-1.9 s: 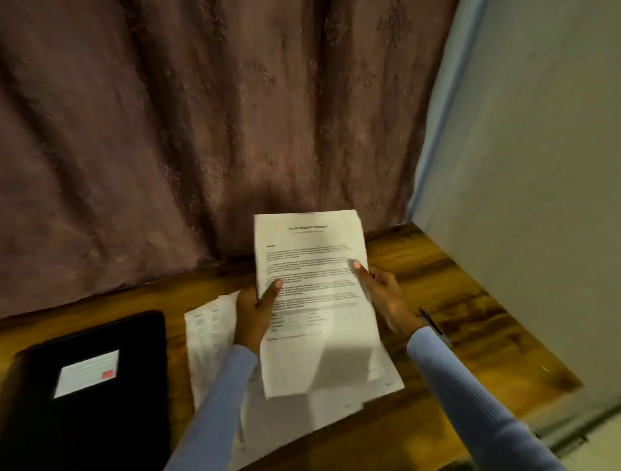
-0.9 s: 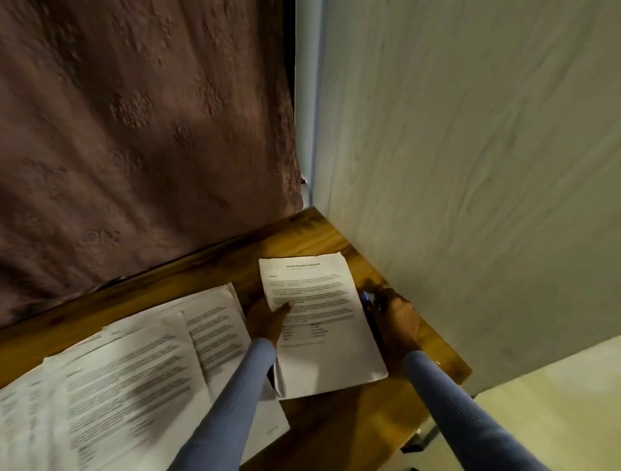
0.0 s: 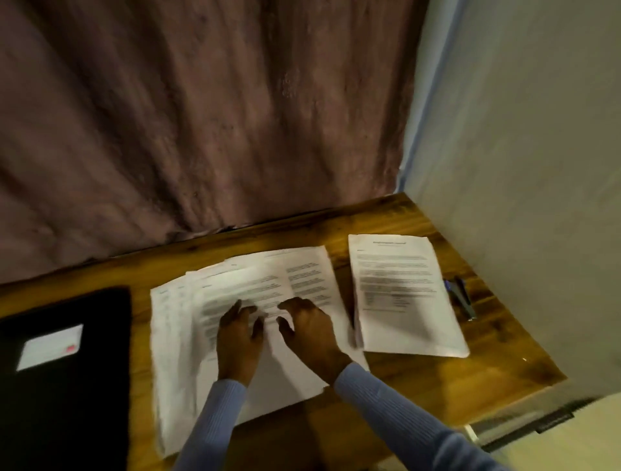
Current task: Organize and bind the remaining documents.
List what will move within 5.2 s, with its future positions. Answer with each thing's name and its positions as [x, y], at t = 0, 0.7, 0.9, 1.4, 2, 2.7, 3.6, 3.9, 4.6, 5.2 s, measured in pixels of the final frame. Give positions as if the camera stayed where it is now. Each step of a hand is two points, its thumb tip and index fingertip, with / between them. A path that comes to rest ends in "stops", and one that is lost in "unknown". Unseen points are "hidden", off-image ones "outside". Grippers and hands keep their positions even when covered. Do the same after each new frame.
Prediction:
printed health report paper stack: [260, 330] [204, 361] [202, 364] [208, 364] [213, 363] [231, 346] [224, 337] [228, 333] [252, 330] [243, 333]
left hand: [264, 320]/[258, 304] [222, 372]/[210, 347] [216, 364]/[210, 343] [198, 350]/[195, 341] [215, 349]/[194, 335] [248, 332]/[251, 306] [250, 329]/[242, 318] [247, 336]/[238, 326] [238, 330]/[240, 321] [236, 332]/[226, 312]
right hand: [280, 319]/[281, 305] [228, 382]/[230, 366] [230, 388]/[231, 371] [232, 390]/[229, 361] [226, 378]/[236, 355] [267, 309]/[269, 298] [263, 306]/[269, 295] [268, 304]/[273, 300] [241, 321]/[259, 315] [243, 314]/[253, 313]

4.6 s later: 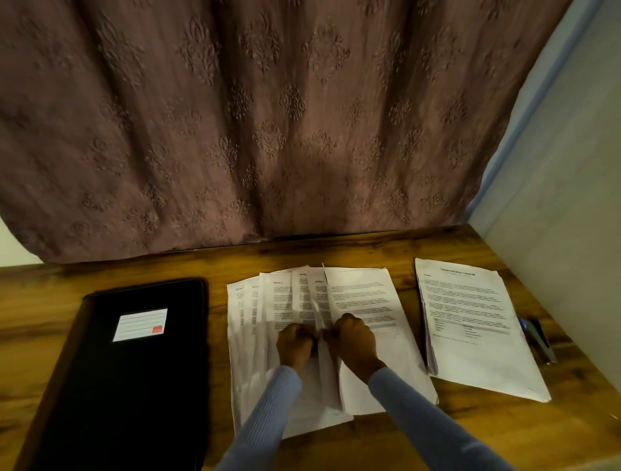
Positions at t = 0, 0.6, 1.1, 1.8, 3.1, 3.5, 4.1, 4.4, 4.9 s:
printed health report paper stack: [371, 338] [372, 339] [341, 337] [328, 335] [280, 274] [345, 340] [329, 343] [339, 342] [330, 340]
left hand: [314, 338]/[316, 329] [314, 339]/[305, 318] [302, 331]/[294, 315] [299, 344]/[297, 328] [227, 280]/[225, 284] [310, 334]/[312, 330] [297, 328]/[290, 314] [295, 318]/[299, 313] [295, 318]/[294, 313]
right hand: [320, 329]/[335, 326] [326, 322]/[332, 323] [329, 320]/[330, 306] [323, 320]/[327, 316] [323, 321]/[320, 315] [357, 316]/[363, 313] [331, 316]/[320, 293] [304, 316]/[314, 320] [312, 315]/[323, 311]

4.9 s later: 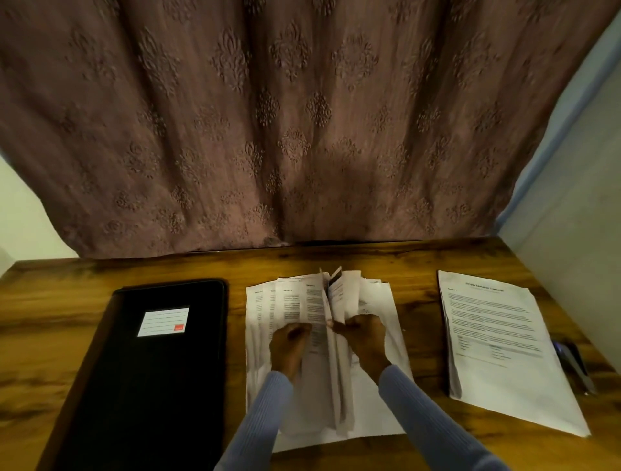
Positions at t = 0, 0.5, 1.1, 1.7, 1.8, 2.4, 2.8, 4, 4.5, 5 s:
printed health report paper stack: [345, 350] [370, 356] [352, 355] [359, 358] [358, 357] [349, 354] [356, 357] [334, 311] [341, 317] [344, 314]
left hand: [311, 324]/[310, 319] [309, 333]/[312, 330] [313, 340]/[310, 331] [318, 331]/[315, 326] [318, 334]/[315, 327] [301, 346]/[297, 331] [318, 315]/[309, 311] [296, 285]/[294, 277] [304, 286]/[298, 280] [305, 292]/[302, 284]
right hand: [329, 322]/[340, 319] [317, 324]/[331, 321] [343, 322]/[349, 314] [335, 326]/[339, 323] [345, 322]/[348, 303] [351, 319]/[359, 310] [329, 318]/[345, 298] [367, 296]/[377, 259] [359, 305]/[376, 275] [362, 308]/[374, 283]

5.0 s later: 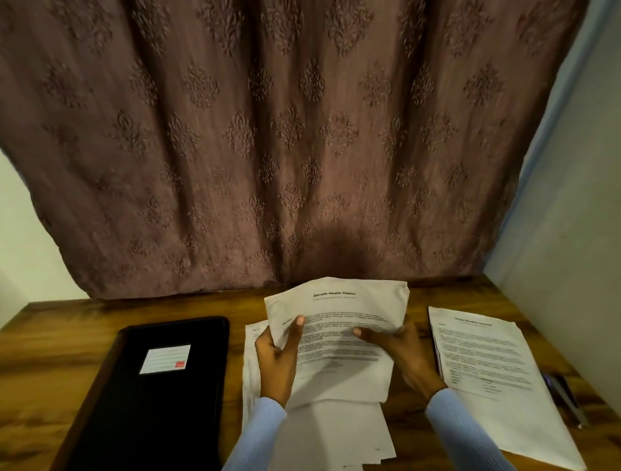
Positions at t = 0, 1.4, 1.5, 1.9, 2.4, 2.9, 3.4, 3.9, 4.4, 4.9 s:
printed health report paper stack: [337, 342] [332, 339] [331, 351] [334, 365] [340, 359] [337, 366] [342, 359] [340, 362] [334, 367] [319, 365]
left hand: [301, 321]/[298, 313] [248, 313]/[271, 319] [279, 325]/[282, 320] [293, 344]/[280, 331] [296, 346]/[287, 333] [288, 351]/[278, 343] [295, 359]/[286, 343] [295, 353]/[289, 341] [289, 341]/[285, 324] [278, 344]/[272, 330]
right hand: [352, 335]/[363, 313] [378, 331]/[387, 310] [376, 334]/[385, 312] [381, 350]/[390, 330] [380, 341]/[393, 320] [382, 357]/[389, 335] [378, 348]/[393, 325] [380, 348]/[389, 323] [380, 332]/[391, 313] [389, 327]/[389, 324]

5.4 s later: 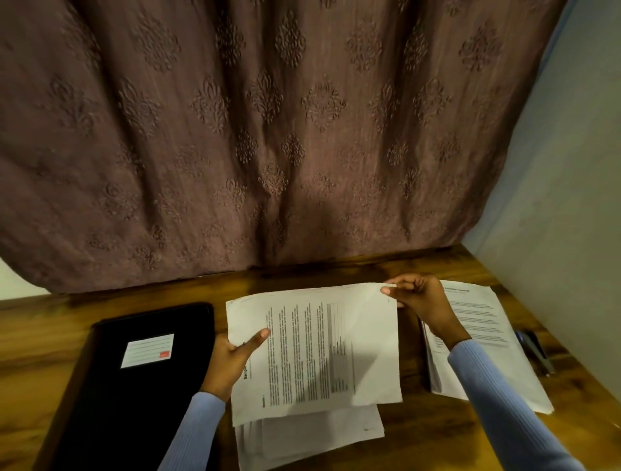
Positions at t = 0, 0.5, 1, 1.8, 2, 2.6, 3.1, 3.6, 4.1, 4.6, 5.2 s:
printed health report paper stack: [315, 350] [323, 349] [326, 355] [317, 331] [318, 342] [311, 363] [314, 350] [324, 335] [325, 336] [325, 337] [402, 330]
left hand: [266, 331]/[260, 319] [246, 308]/[251, 305] [245, 306]/[252, 302] [247, 297]/[248, 288] [246, 306]/[246, 298] [239, 345]/[237, 339] [237, 334]/[234, 328] [283, 400]/[279, 390] [284, 406]/[279, 394] [303, 399]/[298, 389] [384, 388]/[383, 379]
right hand: [384, 290]/[382, 283] [384, 284]/[382, 277] [383, 285]/[382, 280] [375, 332]/[376, 319] [379, 333]/[382, 326] [389, 355]/[392, 341] [394, 344]/[397, 333] [401, 344]/[406, 339] [400, 344]/[403, 337] [422, 335]/[426, 334] [515, 354]/[513, 349]

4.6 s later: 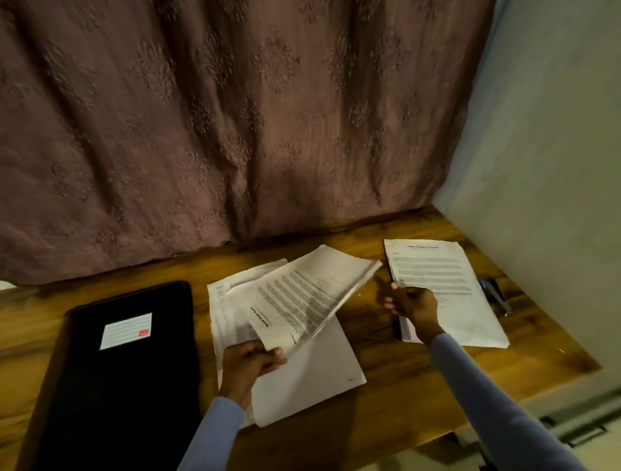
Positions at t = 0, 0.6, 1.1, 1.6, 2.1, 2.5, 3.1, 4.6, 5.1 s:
blue and metal stapler: [495, 296] [495, 296] [496, 288] [409, 280] [329, 348] [326, 364] [326, 367] [302, 384] [305, 380]
printed health report paper stack: [301, 296] [372, 283] [390, 280] [348, 271] [303, 297] [300, 300] [301, 301] [296, 306] [294, 307]
left hand: [282, 353]/[278, 344] [358, 336]/[356, 328] [376, 328]/[373, 322] [333, 326]/[330, 313] [286, 354]/[282, 347] [285, 352]/[279, 348] [284, 350]/[279, 344] [294, 352]/[290, 353] [291, 345]/[287, 352]
right hand: [393, 286]/[395, 285] [476, 296]/[475, 292] [491, 287]/[496, 279] [417, 288]/[414, 275] [324, 336]/[319, 340] [304, 373]/[308, 358] [298, 357]/[303, 363] [281, 363]/[285, 369] [283, 358]/[285, 368]

